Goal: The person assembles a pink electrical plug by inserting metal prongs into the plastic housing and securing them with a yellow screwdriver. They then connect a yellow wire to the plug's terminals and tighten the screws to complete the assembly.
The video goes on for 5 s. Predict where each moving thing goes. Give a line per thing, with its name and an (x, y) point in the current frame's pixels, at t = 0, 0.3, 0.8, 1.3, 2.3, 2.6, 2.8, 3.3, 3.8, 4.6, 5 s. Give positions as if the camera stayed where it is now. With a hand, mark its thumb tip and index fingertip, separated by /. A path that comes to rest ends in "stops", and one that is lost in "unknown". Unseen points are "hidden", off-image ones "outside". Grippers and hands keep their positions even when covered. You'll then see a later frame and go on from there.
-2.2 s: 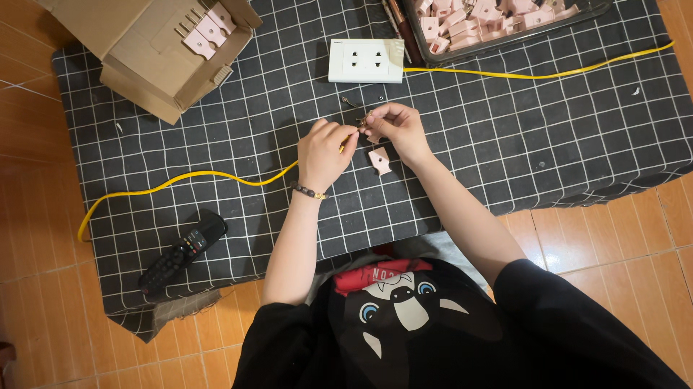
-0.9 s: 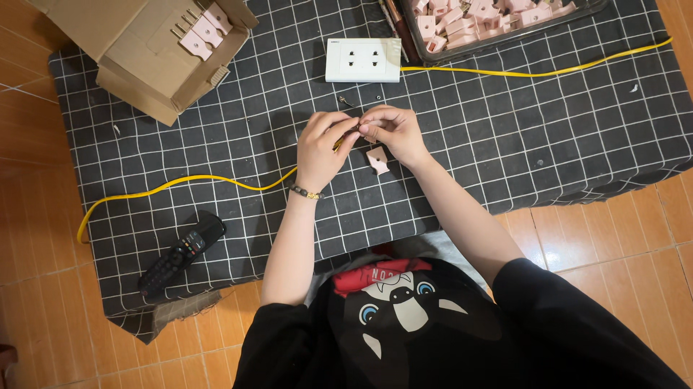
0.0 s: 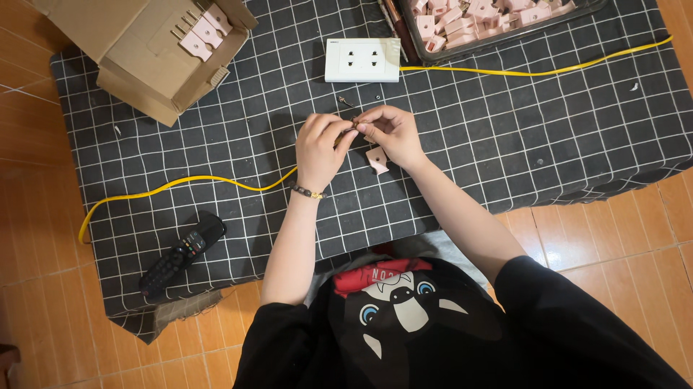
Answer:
yellow-handled screwdriver: hidden (346, 144) (342, 144) (312, 122) (318, 128) stops
yellow electrical cable: (204, 177) (208, 173) (213, 165) (212, 170) stops
metal plug prong: (357, 123) (369, 107) (379, 98) (376, 101) (369, 109) stops
left hand: (356, 129)/(351, 126) (355, 148)/(347, 136) (337, 148)/(333, 141) (308, 120)/(309, 112) (317, 126)/(317, 122) (316, 126)/(316, 122) (313, 119)/(316, 118) (308, 121)/(314, 113) (305, 118)/(306, 102) (314, 119)/(315, 103) (315, 125)/(325, 113)
right hand: (352, 124)/(355, 120) (364, 106)/(368, 106) (375, 93)/(380, 93) (370, 98)/(374, 95) (363, 107)/(365, 101) stops

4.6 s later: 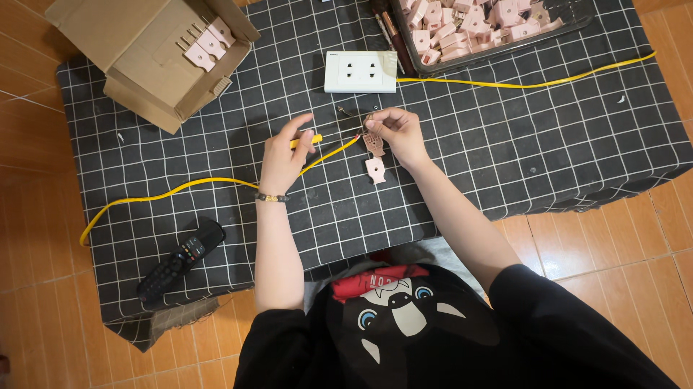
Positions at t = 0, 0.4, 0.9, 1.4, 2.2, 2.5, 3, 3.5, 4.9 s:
yellow-handled screwdriver: (318, 138) (319, 136) (319, 137) (298, 118) (294, 126) (294, 126) (294, 126) (294, 126) (320, 121)
metal plug prong: (366, 120) (366, 120) (367, 120) (371, 113) (347, 108) (326, 93) (330, 96) (342, 107) (341, 111)
metal plug prong: (343, 111) (343, 111) (343, 111) (343, 111) (343, 111) (343, 111) (347, 124) (351, 135) (379, 111)
left hand: (313, 127)/(314, 112) (315, 133)/(324, 121) (317, 135)/(327, 125) (287, 115)/(289, 102) (337, 130)/(339, 108) (322, 124)/(332, 122) (334, 130)/(335, 120) (344, 140)/(344, 134) (325, 123)/(315, 114)
right hand: (359, 116)/(362, 111) (358, 118)/(360, 112) (359, 117)/(361, 112) (362, 112)/(363, 108) (364, 119)/(367, 94) (341, 140)/(340, 120) (350, 133)/(343, 122) (358, 128)/(354, 122) (378, 101)/(377, 98)

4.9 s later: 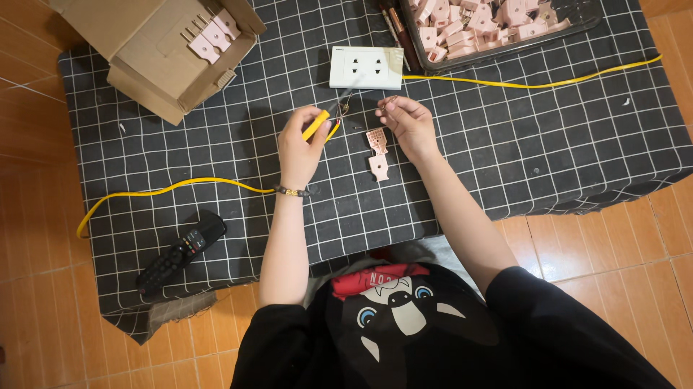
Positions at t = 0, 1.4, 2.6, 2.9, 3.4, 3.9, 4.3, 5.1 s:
yellow-handled screwdriver: (325, 115) (333, 129) (335, 128) (335, 129) (306, 111) (299, 121) stops
metal plug prong: (345, 106) (345, 106) (345, 106) (345, 106) (345, 106) (346, 105) (363, 106) (376, 130)
left hand: (329, 117)/(319, 108) (326, 122)/(333, 122) (333, 124)/(335, 120) (326, 116)/(332, 126) (298, 105)/(297, 103) (341, 127)/(335, 119) (346, 128)/(344, 120) (349, 134)/(363, 125)

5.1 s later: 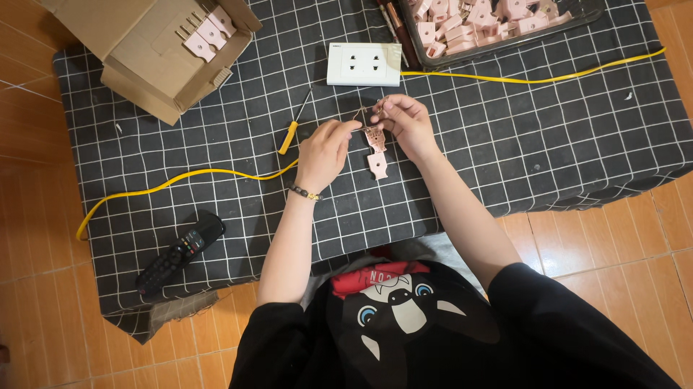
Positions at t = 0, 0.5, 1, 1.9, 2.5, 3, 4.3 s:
yellow-handled screwdriver: (295, 122) (295, 122) (295, 122) (295, 122) (288, 113) (322, 128) (325, 134)
left hand: (347, 133)/(362, 123) (353, 137)/(368, 131) (354, 139)/(369, 135) (357, 142)/(373, 134) (279, 116)/(280, 96) (326, 130)/(322, 121) (318, 120)/(324, 125)
right hand: (382, 95)/(375, 96) (373, 105)/(367, 103) (374, 107)/(368, 105) (371, 102)/(367, 102) (376, 98)/(372, 97) (375, 99)/(370, 98) (369, 105)/(368, 104)

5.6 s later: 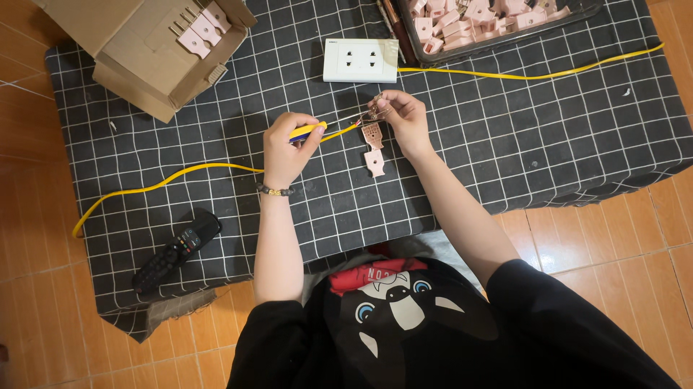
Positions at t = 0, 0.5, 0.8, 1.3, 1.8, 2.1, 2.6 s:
left hand: (323, 124)/(317, 119) (324, 125)/(322, 122) (317, 119)/(317, 123) (322, 122)/(319, 117) (326, 122)/(328, 118) (323, 120)/(324, 115) (318, 122)/(320, 103)

